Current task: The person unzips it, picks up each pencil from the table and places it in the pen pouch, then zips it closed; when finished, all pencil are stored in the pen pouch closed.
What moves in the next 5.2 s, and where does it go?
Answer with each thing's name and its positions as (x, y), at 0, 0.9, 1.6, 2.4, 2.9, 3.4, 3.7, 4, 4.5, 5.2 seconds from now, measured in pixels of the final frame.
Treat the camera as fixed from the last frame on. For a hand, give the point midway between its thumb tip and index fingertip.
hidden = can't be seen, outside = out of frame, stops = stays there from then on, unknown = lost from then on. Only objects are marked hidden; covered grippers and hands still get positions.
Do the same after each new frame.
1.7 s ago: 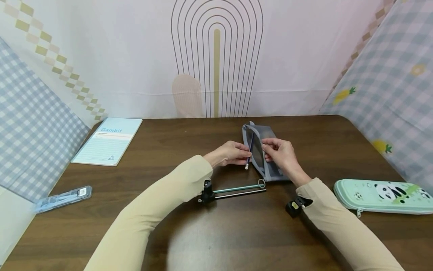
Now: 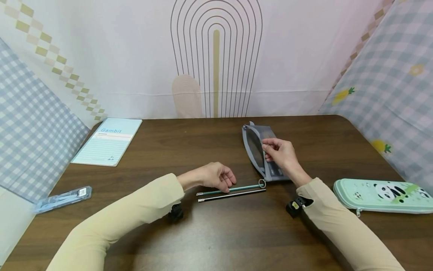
mint green pencil: (231, 190) (228, 165) (255, 153) hidden hidden hidden hidden hidden hidden hidden
black pencil: (233, 195) (233, 195) (233, 195) (233, 195) (233, 195) (232, 196) (233, 197) (233, 198) (228, 197) (232, 160)
left hand: (233, 188) (230, 166) (258, 148) (253, 157) (235, 188) (232, 194) (230, 197) (229, 197) (223, 197) (232, 162)

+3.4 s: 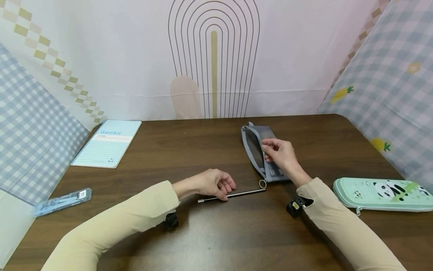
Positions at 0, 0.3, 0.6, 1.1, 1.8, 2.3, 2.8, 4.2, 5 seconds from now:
gray mesh pen pouch: (265, 153) (265, 153) (265, 153) (265, 153) (265, 153) (264, 153) (263, 153) (252, 156) (239, 148)
black pencil: (232, 196) (232, 197) (233, 198) (228, 197) (231, 160) (251, 153) (257, 155) hidden hidden
left hand: (232, 195) (230, 197) (228, 198) (223, 197) (232, 162) (253, 151) (258, 151) (223, 143) (208, 146)

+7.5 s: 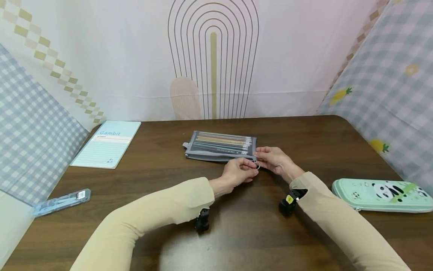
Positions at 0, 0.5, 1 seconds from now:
left hand: (258, 170) (250, 162) (228, 157)

